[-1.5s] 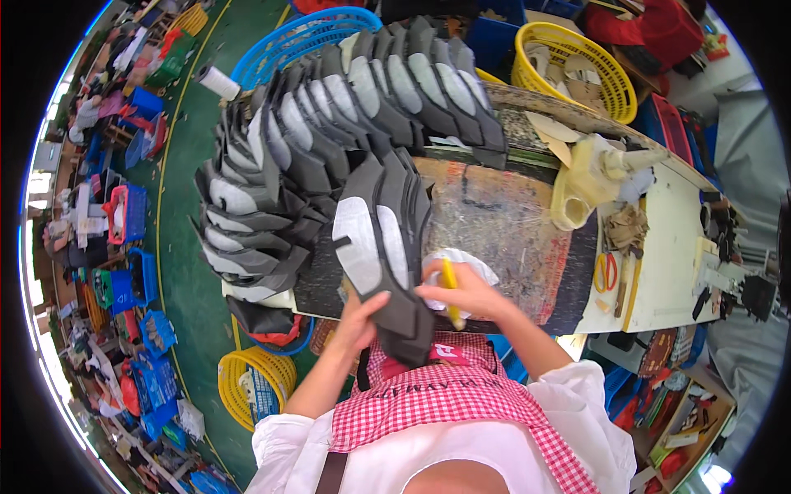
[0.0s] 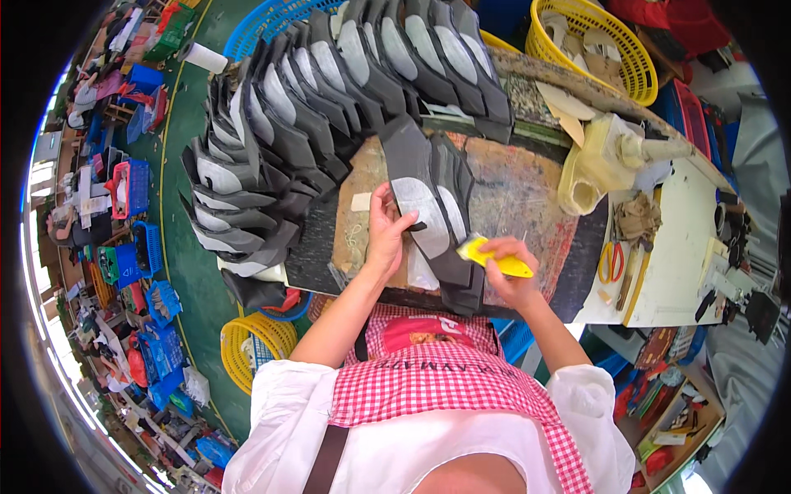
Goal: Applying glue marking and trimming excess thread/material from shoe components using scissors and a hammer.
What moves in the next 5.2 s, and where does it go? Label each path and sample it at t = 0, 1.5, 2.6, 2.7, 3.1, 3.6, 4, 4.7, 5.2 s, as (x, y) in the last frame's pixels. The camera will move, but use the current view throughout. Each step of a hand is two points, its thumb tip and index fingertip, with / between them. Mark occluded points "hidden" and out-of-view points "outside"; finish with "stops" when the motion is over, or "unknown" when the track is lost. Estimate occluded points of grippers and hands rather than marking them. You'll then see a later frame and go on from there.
yellow glue brush: (497, 258) (460, 160) (496, 265) (505, 275) (560, 200) (476, 166) (479, 146) (501, 279) (553, 247)
gray shoe piece with white patch: (423, 217) (445, 224) (443, 258) (400, 242) (219, 173) stops
gray shoe piece with white patch: (452, 215) (452, 215) (452, 215) (452, 215) (452, 215) (446, 226) (447, 226) (445, 225) (336, 233)
left hand: (420, 219)/(398, 187) (440, 220)/(426, 196) (447, 289)/(438, 265) (421, 286)/(394, 253) (179, 179)/(163, 180) (428, 212)/(422, 195) (437, 219)/(430, 196) (435, 210)/(426, 190) (333, 263)/(288, 219)
right hand: (486, 263)/(495, 257) (462, 148)/(464, 152) (502, 258)/(504, 258) (498, 271)/(506, 271) (552, 198)/(559, 200) (466, 161)/(469, 164) (477, 139)/(479, 146) (494, 281)/(500, 276) (549, 242)/(550, 243)

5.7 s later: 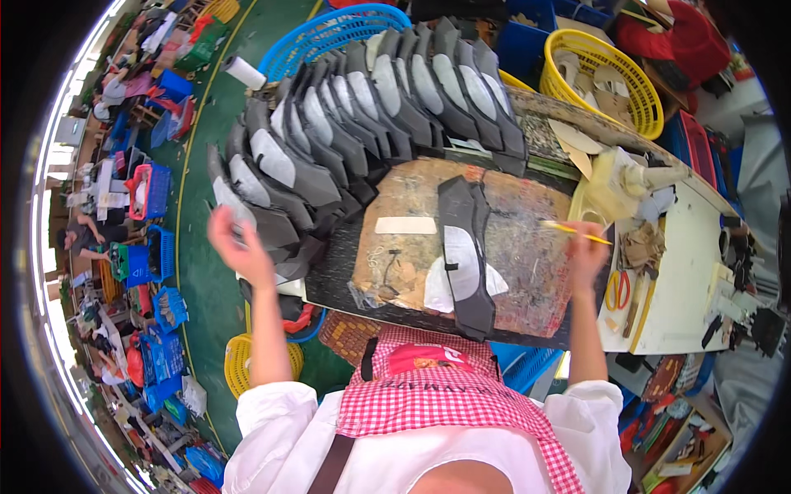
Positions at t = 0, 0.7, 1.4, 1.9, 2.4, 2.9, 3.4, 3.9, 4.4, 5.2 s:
yellow glue brush: (577, 232) (490, 210) (492, 257) (480, 268) (552, 293) (495, 218) (448, 198) (503, 215) (487, 257) (603, 257)
gray shoe piece with white patch: (462, 261) (463, 262) (460, 263) (459, 261) (503, 298) (239, 237) (233, 236) stops
gray shoe piece with white patch: hidden hidden hidden hidden (463, 263) (463, 263) (463, 263) (471, 264) (469, 263) (482, 267)
left hand: (245, 219)/(226, 209) (456, 261)/(449, 240) (448, 252)/(440, 232) (446, 245)/(442, 232) (474, 327)/(474, 299) (216, 228)/(209, 220) (253, 269)/(243, 262) (454, 278)/(452, 257) (447, 261)/(442, 248) (460, 279)/(452, 251)
right hand: (576, 228)/(571, 225) (491, 206)/(493, 205) (494, 254)/(494, 254) (474, 269)/(484, 262) (542, 292)/(545, 292) (490, 210)/(490, 213) (438, 190)/(443, 189) (505, 212)/(510, 212) (485, 252)/(493, 254) (602, 249)/(604, 250)

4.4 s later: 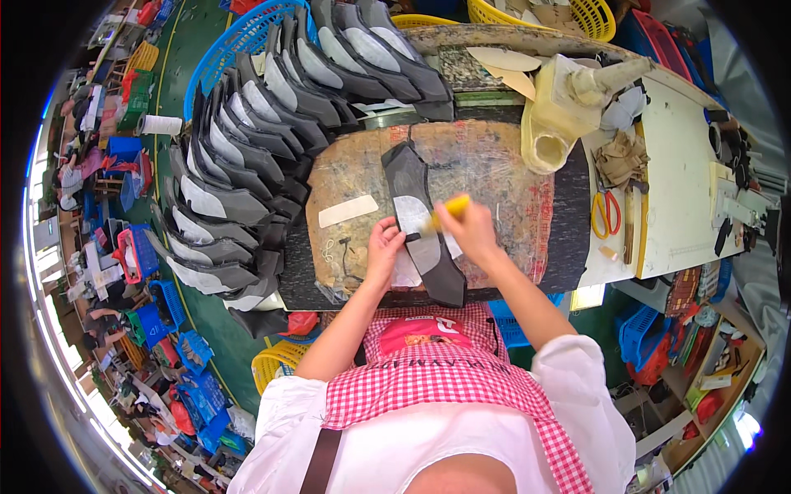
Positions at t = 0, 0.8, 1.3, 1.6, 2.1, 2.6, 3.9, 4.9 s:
yellow glue brush: (446, 214) (576, 182) (556, 140) hidden hidden hidden hidden hidden
gray shoe piece with white patch: (419, 231) (427, 235) (424, 241) (427, 237) (420, 236) (442, 221) (442, 221) (314, 277)
yellowish plastic glue pot: (557, 114) (557, 114) (557, 114) (557, 114) (593, 112) (605, 132) (558, 78) (573, 76)
cone-shaped glue pot cap: (608, 79) (608, 79) (624, 81) (572, 147) (644, 115) (658, 146) (613, 87) (625, 89)
left hand: (404, 232)/(396, 218) (419, 248)/(402, 221) (412, 257)/(391, 229) (410, 250)/(391, 222) (404, 244)/(386, 222) (467, 203)/(461, 163) (498, 73)/(499, 54) (327, 275)/(286, 234)
right hand: (437, 212)/(448, 211) (568, 175)/(572, 176) (650, 82)/(633, 73) (545, 145)/(559, 136) (635, 104)/(622, 110) (657, 139)/(639, 140) (600, 168)/(593, 161) (494, 284)/(488, 276)

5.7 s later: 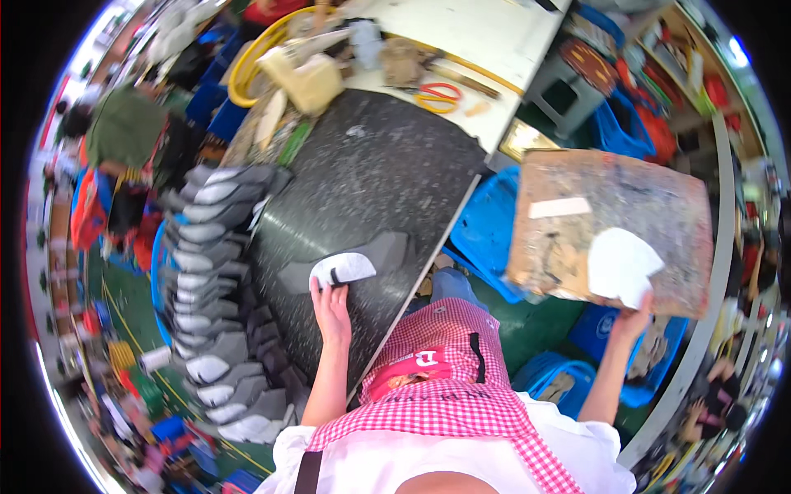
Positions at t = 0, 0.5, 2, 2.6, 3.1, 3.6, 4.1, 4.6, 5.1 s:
gray shoe piece with white patch: (344, 267) (338, 270) (346, 247) stops
stained brown work board: (611, 231) (421, 233) hidden hidden hidden hidden hidden hidden hidden
white paper scrap: (622, 266) (394, 257) hidden hidden hidden hidden hidden hidden hidden
red and yellow scissors: (435, 96) (435, 96) (454, 99) (366, 183) (326, 193) (186, 336) (324, 226) (345, 194) (351, 180)
thin white thread from spool: hidden hidden hidden hidden (185, 359) (157, 369) (257, 324) (323, 290) (305, 306)
left hand: (322, 286)/(314, 274) (317, 294)/(298, 279) (309, 291)/(302, 285) (188, 372)/(187, 367) (184, 359)/(184, 358) (176, 376)/(183, 373) (329, 283)/(326, 273) (328, 280)/(328, 287) (323, 294)/(311, 292)
right hand: (649, 293)/(645, 284) (413, 252)/(410, 264) (454, 104)/(443, 91) (386, 196)/(384, 180) (345, 204)/(343, 189) (206, 364)/(205, 366) (355, 262)/(351, 249) (362, 206)/(360, 194) (377, 188)/(366, 170)

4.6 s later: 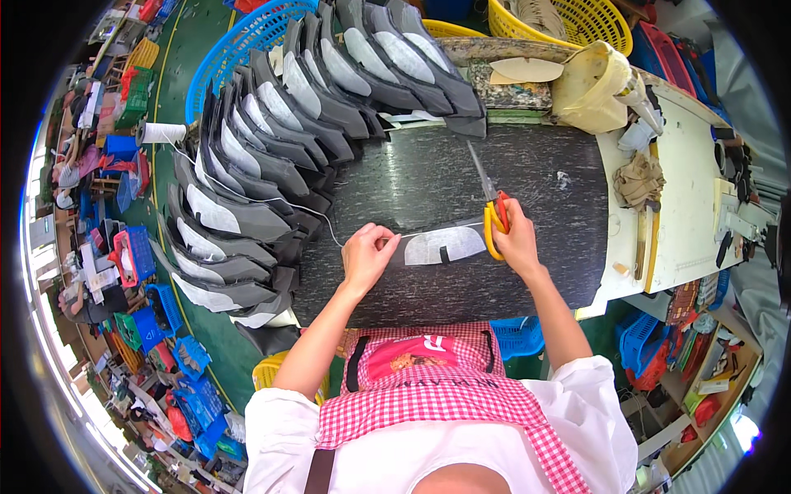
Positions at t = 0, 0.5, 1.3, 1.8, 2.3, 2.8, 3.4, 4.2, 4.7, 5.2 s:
red and yellow scissors: (493, 204) (516, 210) (415, 191) (296, 197) (268, 178) (228, 135) (269, 223) (212, 180) (183, 139) (262, 258)
thin white thread from spool: (383, 238) (354, 233) (310, 219) (192, 184) (197, 169) (146, 161) (211, 223) (169, 182) (164, 181) (193, 238)
left hand: (397, 238)/(390, 240) (378, 239)/(370, 225) (366, 254)/(370, 217) (181, 186)/(175, 186) (194, 160)/(195, 142) (139, 156)/(140, 128) (180, 215)/(177, 214) (177, 186)/(178, 169) (161, 184)/(170, 148) (184, 232)/(174, 228)
right hand: (488, 220)/(497, 210) (515, 228)/(525, 206) (379, 230)/(391, 220) (275, 216)/(298, 203) (269, 205)/(276, 164) (212, 155)/(240, 148) (253, 241)/(267, 225) (221, 190)/(219, 162) (166, 183)/(178, 174) (257, 269)/(262, 254)

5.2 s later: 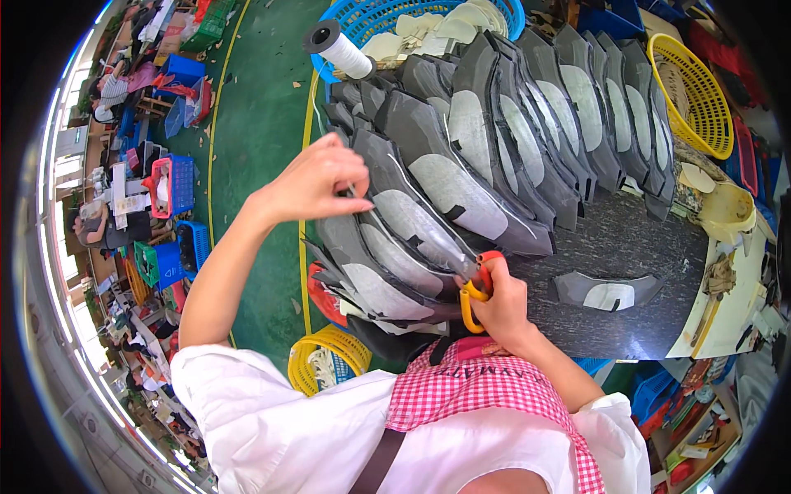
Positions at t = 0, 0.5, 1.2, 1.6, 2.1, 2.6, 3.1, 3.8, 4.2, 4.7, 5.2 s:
red and yellow scissors: (475, 274) (427, 187) (516, 232) (473, 293) (430, 231) (552, 217) (506, 191) (539, 105) (568, 125) (601, 123) (659, 157)
thin white thread from spool: (377, 222) (336, 140) (368, 140) (374, 251) (326, 170) (424, 155) (456, 136) (464, 69) (444, 70) (483, 33) (550, 115)
left hand: (365, 210)/(349, 200) (355, 162)/(366, 144) (363, 149)/(366, 146) (358, 251)/(368, 234) (338, 199)/(348, 184) (471, 239)/(512, 210) (436, 93)/(424, 82) (477, 69)/(490, 56) (483, 80)/(493, 52) (483, 45)/(488, 18) (488, 76)/(481, 79)
right hand: (460, 283)/(480, 271) (442, 210)/(457, 174) (453, 262)/(483, 246) (457, 308)/(475, 295) (445, 253)/(459, 215) (487, 251)/(508, 234) (506, 216)/(523, 201) (550, 129)/(571, 101) (560, 145)/(584, 141) (579, 123)/(578, 136) (609, 156)/(626, 156)

